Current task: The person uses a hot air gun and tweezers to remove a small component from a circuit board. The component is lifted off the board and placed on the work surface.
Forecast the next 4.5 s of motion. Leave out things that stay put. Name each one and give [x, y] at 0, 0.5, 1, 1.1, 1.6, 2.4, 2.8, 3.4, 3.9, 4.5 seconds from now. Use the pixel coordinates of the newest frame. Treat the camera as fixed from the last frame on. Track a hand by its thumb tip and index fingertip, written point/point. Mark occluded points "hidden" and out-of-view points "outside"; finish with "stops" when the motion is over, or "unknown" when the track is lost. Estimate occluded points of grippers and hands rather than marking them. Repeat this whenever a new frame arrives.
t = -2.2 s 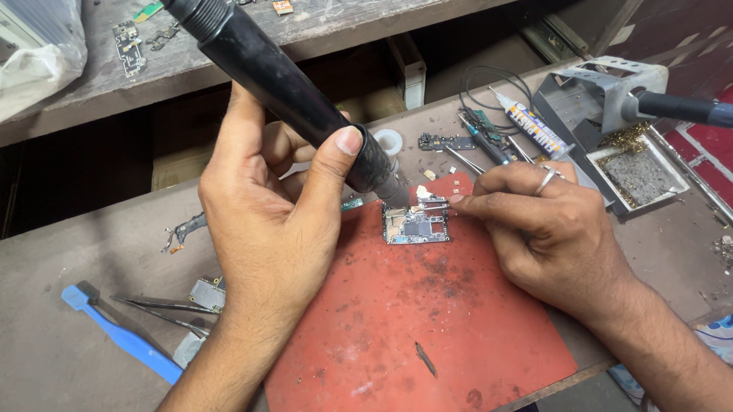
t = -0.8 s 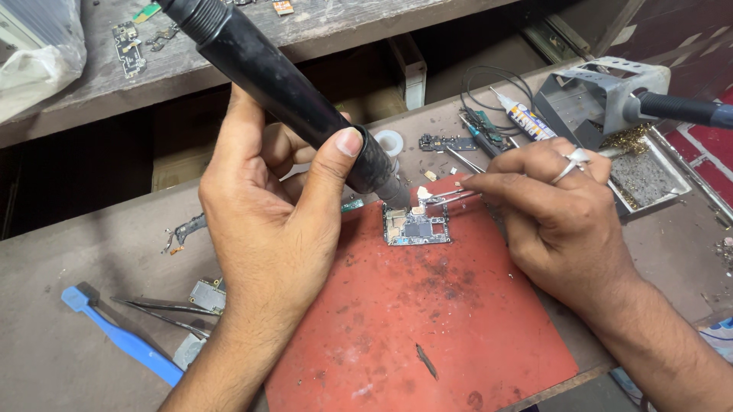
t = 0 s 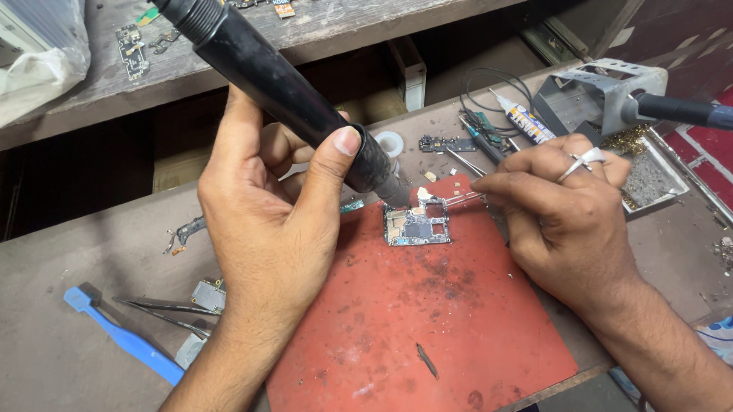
black hot air gun: [284, 97] [283, 96] [287, 95] [287, 94] [286, 95] [283, 94] [286, 93] [284, 92] [286, 91] [305, 100]
metal tweezers: [504, 189] [509, 191] [498, 188] [498, 188] [499, 190] [499, 196] [503, 209] [508, 241] [490, 260] [515, 211]
left hand: [344, 135]/[288, 62] [347, 131]/[284, 56] [345, 139]/[286, 63] [351, 123]/[287, 37] [347, 135]/[286, 49] [349, 124]/[282, 35] [346, 138]/[274, 51] [352, 120]/[274, 22] [349, 135]/[275, 43] [364, 142]/[289, 51]
right hand: [509, 197]/[484, 195] [518, 205]/[489, 203] [491, 198]/[475, 195] [487, 198]/[476, 195] [485, 198]/[476, 196] [485, 201]/[479, 197] [492, 215]/[485, 204] [491, 241]/[496, 233] [469, 254]/[478, 252] [519, 222]/[506, 203]

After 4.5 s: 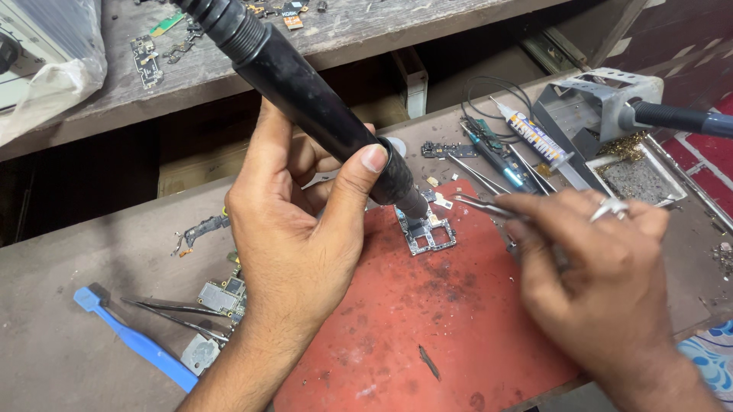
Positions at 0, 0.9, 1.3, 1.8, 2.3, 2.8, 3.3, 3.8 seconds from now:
metal tweezers: [518, 219] [502, 210] stops
right hand: [521, 230]/[509, 210] [496, 221]/[479, 207] [496, 221]/[481, 209] [495, 222]/[481, 209] [497, 224]/[483, 211] [500, 224]/[484, 213] [506, 231]/[478, 215] [511, 234]/[476, 215]

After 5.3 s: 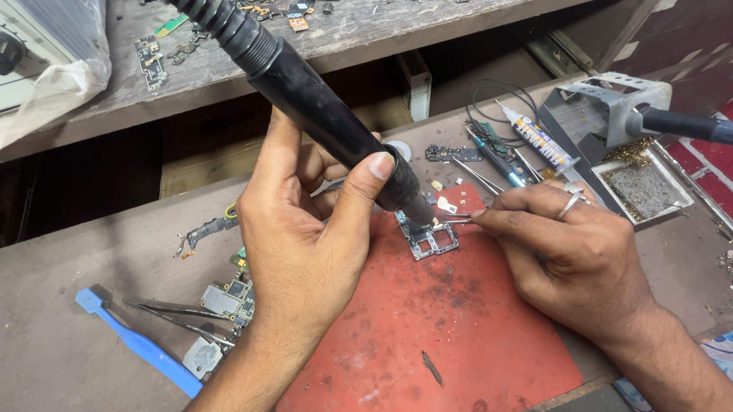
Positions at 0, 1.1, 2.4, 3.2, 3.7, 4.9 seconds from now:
left hand: [381, 159]/[318, 72] [382, 160]/[307, 63] [380, 167]/[318, 82] [380, 166]/[321, 87] [384, 159]/[331, 82] [384, 157]/[324, 79]

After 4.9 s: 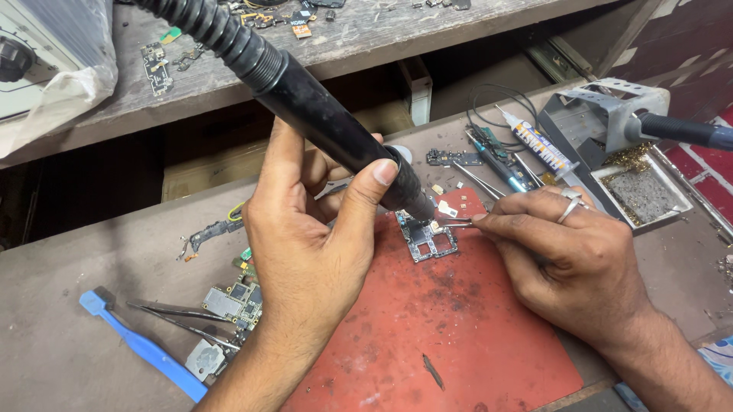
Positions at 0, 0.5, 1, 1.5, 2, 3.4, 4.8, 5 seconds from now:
left hand: [384, 161]/[325, 83] [385, 164]/[304, 73] [380, 161]/[315, 76] [387, 164]/[308, 73] [385, 166]/[307, 74] [381, 160]/[310, 72] stops

